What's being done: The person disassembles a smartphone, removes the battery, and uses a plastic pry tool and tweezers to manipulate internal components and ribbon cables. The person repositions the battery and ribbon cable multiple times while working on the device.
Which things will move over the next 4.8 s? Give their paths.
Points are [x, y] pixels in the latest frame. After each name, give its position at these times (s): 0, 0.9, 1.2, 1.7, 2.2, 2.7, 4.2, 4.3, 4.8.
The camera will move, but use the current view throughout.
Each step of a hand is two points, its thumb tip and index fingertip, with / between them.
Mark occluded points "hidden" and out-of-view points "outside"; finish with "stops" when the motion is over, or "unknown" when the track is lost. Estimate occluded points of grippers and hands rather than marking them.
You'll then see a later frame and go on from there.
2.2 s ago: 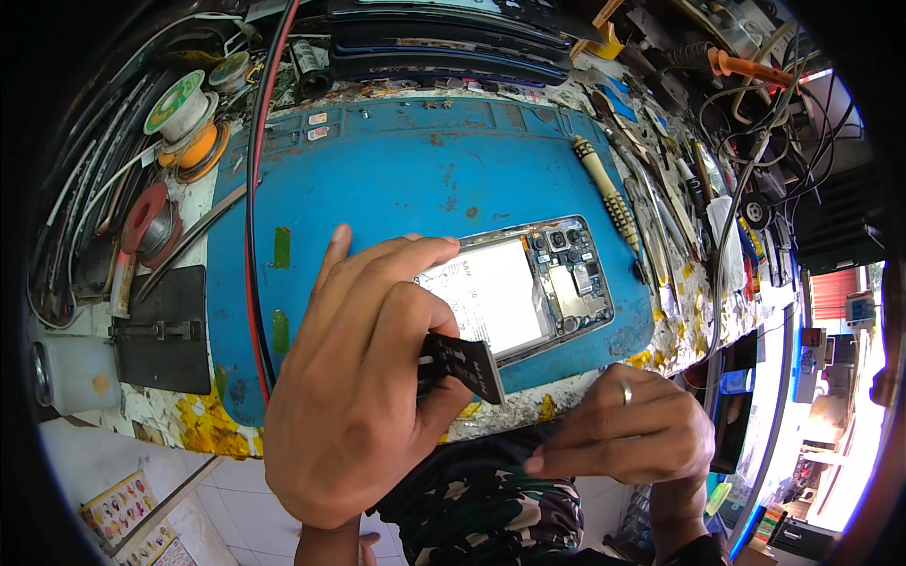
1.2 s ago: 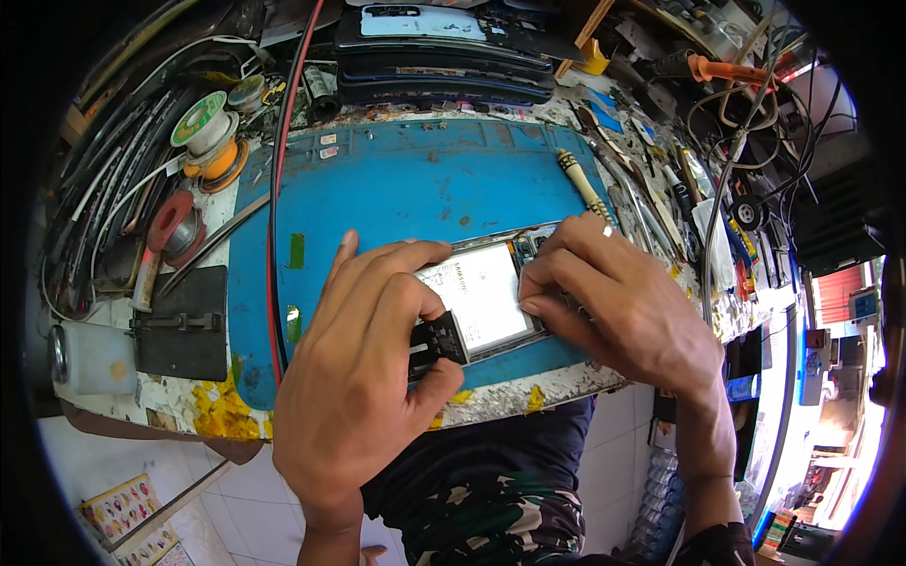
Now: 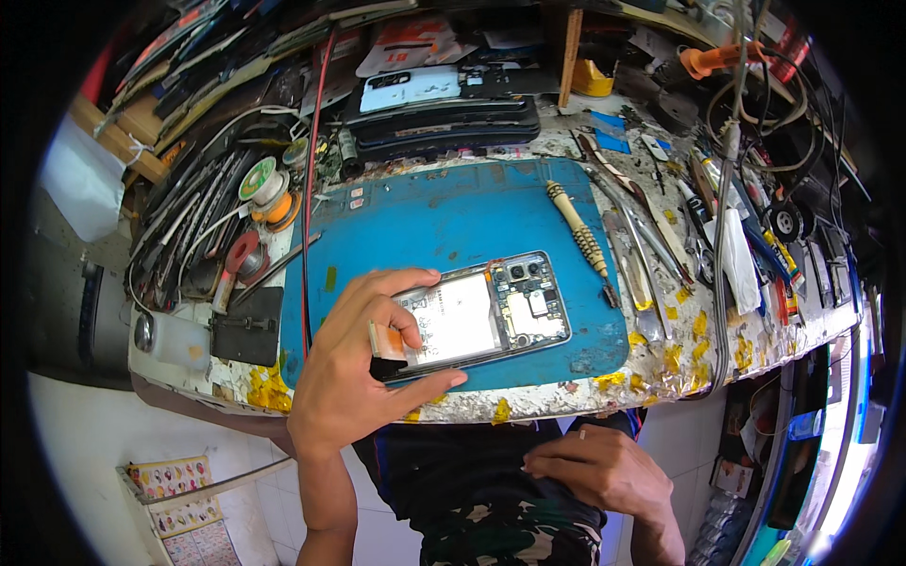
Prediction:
opened Samsung smartphone: [464, 317] [447, 312] [383, 331] [443, 388] [453, 326] [466, 310] [489, 305] stops
metal tweezers: [641, 266] [641, 266] [641, 266] [641, 266] [641, 266] [641, 266] [675, 385] [698, 370] [679, 266]
left hand: [455, 378]/[407, 342] [450, 385]/[364, 255] [411, 407]/[351, 252] [219, 420]/[344, 289] [303, 373]/[354, 273] [447, 414]/[368, 267] [421, 333]/[446, 318] [423, 332]/[441, 318] [421, 336]/[429, 318]
right hand: [548, 483]/[539, 469] [474, 495]/[487, 462] [418, 479]/[445, 386] [587, 397]/[572, 304] [529, 370]/[550, 233] [607, 311]/[624, 250] [717, 387]/[747, 351] [727, 359]/[742, 327] [675, 260]/[690, 267]

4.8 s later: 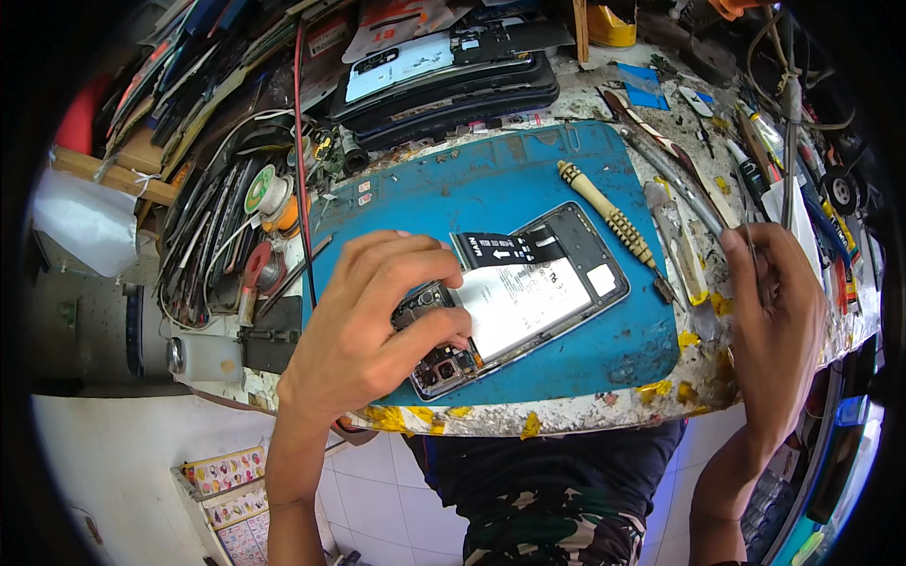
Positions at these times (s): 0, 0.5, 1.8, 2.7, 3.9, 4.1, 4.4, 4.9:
opened Samsung smartphone: [512, 300] [504, 302] [524, 306] [533, 306] stops
metal tweezers: [736, 248] [690, 207] stops
left hand: [445, 339]/[451, 321] [465, 429]/[402, 299] [589, 511]/[463, 367] [553, 441]/[475, 263] [549, 430]/[509, 285] [549, 430]/[509, 285] [547, 433]/[514, 286] [550, 434]/[507, 288]
right hand: [732, 240]/[748, 248] [633, 352]/[650, 320] [621, 350]/[607, 239] [573, 341]/[571, 327] [571, 350]/[565, 334] [570, 345]/[559, 325] [571, 349]/[560, 334] [563, 351]/[570, 288]

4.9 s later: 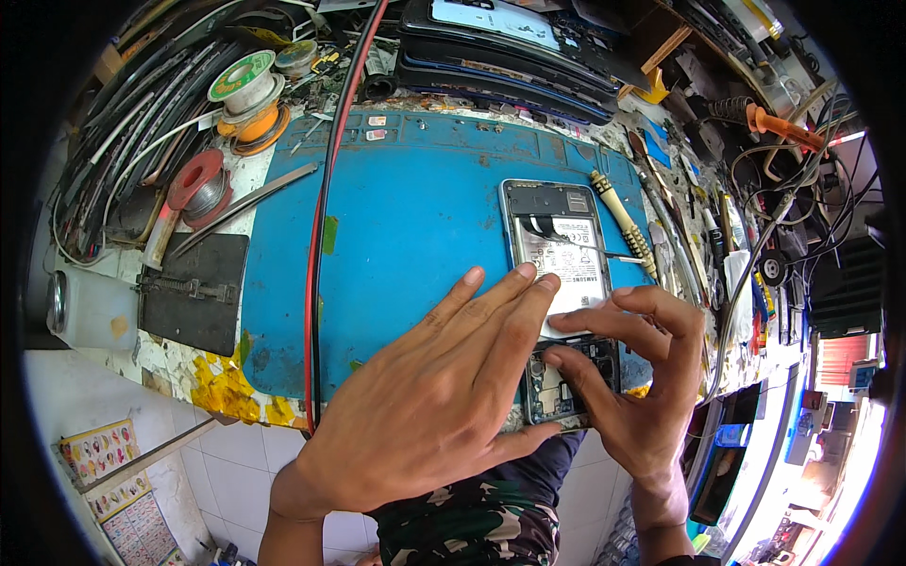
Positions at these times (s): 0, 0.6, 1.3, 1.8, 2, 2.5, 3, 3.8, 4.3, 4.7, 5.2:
left hand: [551, 433]/[557, 285] [548, 430]/[555, 288] [555, 442]/[542, 350] [527, 373]/[531, 356] [524, 382]/[528, 362] [516, 395]/[529, 366] [518, 373]/[524, 351] [536, 448]/[507, 362] [525, 442]/[517, 376] [537, 450]/[547, 387] [549, 448]/[561, 372]
right hand: [561, 353]/[615, 298] [570, 351]/[593, 339] [582, 359]/[593, 333] [579, 360]/[591, 340] [577, 367]/[588, 343] [569, 390]/[588, 359] [574, 372]/[592, 343] [587, 404]/[594, 375] [558, 430]/[587, 350] [563, 427]/[585, 366] [555, 439]/[605, 354]

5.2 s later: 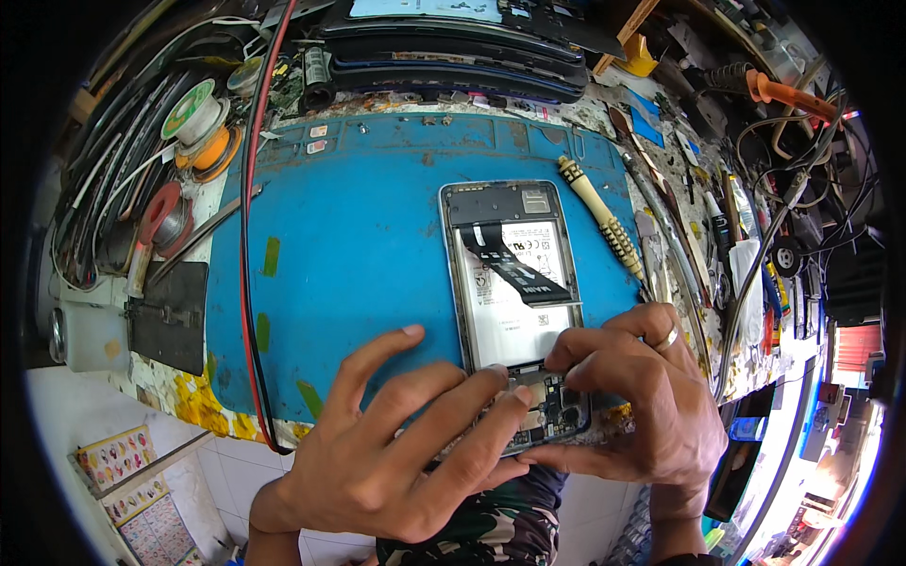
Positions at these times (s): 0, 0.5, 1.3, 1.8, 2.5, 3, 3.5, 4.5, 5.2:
opened Samsung smartphone: [515, 314] [514, 312] [509, 328] [511, 323] [511, 325] [523, 342] [553, 355] [588, 378] [606, 379]
left hand: [518, 467]/[517, 394] [530, 465]/[514, 393] [523, 486]/[494, 412] [525, 477]/[491, 425] [520, 472]/[493, 415] [491, 457]/[493, 429] [531, 464]/[520, 418] [500, 470]/[497, 430] [489, 468]/[489, 425]
right hand: [524, 459]/[572, 373] [535, 447]/[569, 365] [531, 457]/[556, 369] [527, 463]/[549, 393] [528, 465]/[545, 381] [526, 458]/[559, 402] [544, 490]/[566, 435] [539, 484]/[564, 448] [543, 487]/[563, 455]

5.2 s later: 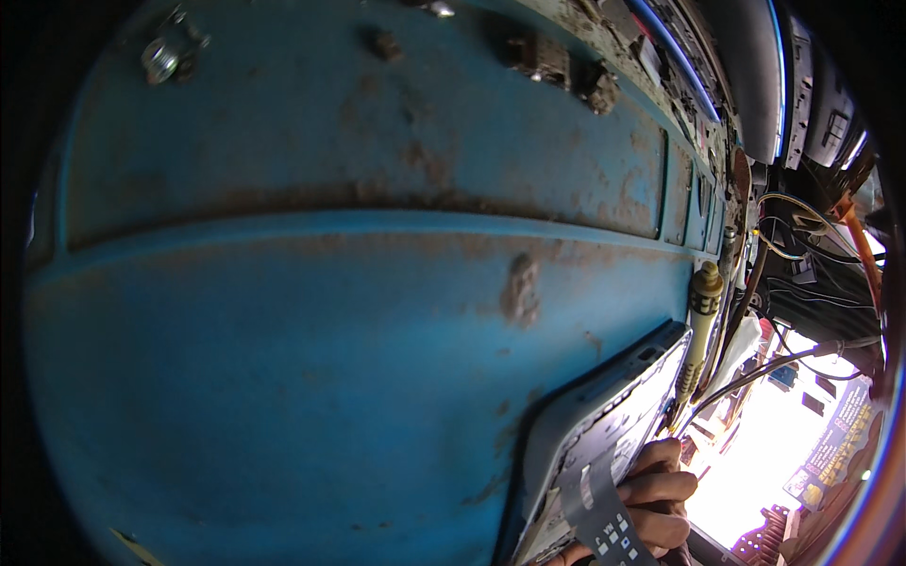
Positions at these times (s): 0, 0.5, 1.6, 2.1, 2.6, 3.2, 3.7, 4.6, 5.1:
opened Samsung smartphone: [602, 464] [603, 463] [588, 475] [548, 444] [493, 448] [479, 469] [507, 465] outside outside
left hand: [492, 564]/[490, 533] [486, 564]/[488, 533] [480, 561]/[487, 531] outside/[497, 542] outside/[477, 565] outside [488, 543]/outside outside unknown
right hand: [538, 560]/[558, 539] [537, 558]/[558, 537] [529, 550]/[557, 538] [528, 555]/[608, 523] [532, 536]/[569, 527] [571, 537]/[576, 519] outside/[627, 498] [599, 523]/[681, 413] outside/[665, 493]

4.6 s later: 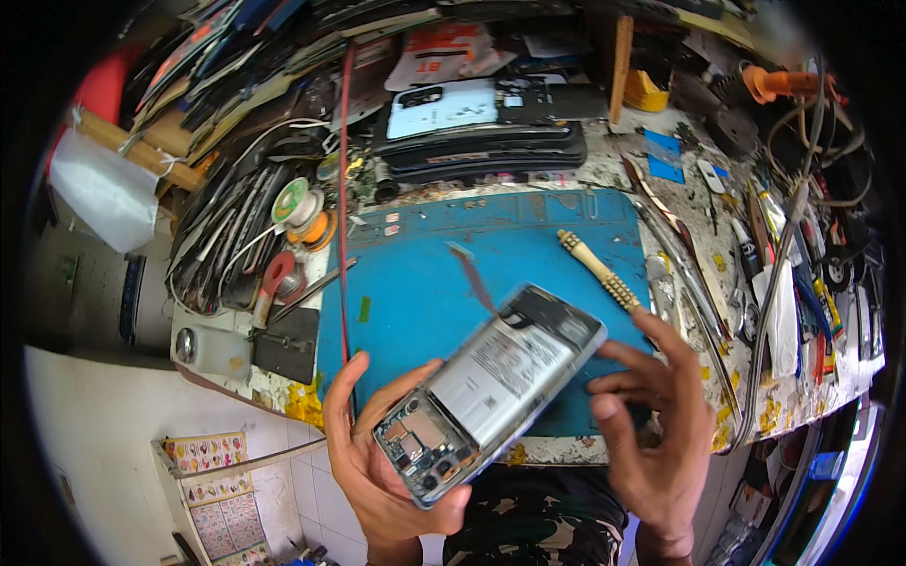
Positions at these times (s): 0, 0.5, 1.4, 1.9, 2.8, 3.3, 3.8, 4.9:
opened Samsung smartphone: [488, 393] [476, 472] [471, 513] [477, 546] [482, 534] [485, 536] [485, 541] [486, 555]
left hand: [481, 477]/[354, 361] [335, 513]/[396, 332] [316, 494]/[514, 443] [323, 526]/[540, 485] [321, 520]/[498, 455] [325, 524]/[501, 465] [331, 532]/[503, 471] [342, 539]/[499, 472]
right hand: [574, 416]/[634, 323] outside/[625, 385] [510, 498]/[534, 393] [497, 532]/[489, 369] [506, 501]/[492, 364] [508, 506]/[491, 369] [506, 516]/[484, 396] [526, 535]/[493, 408]

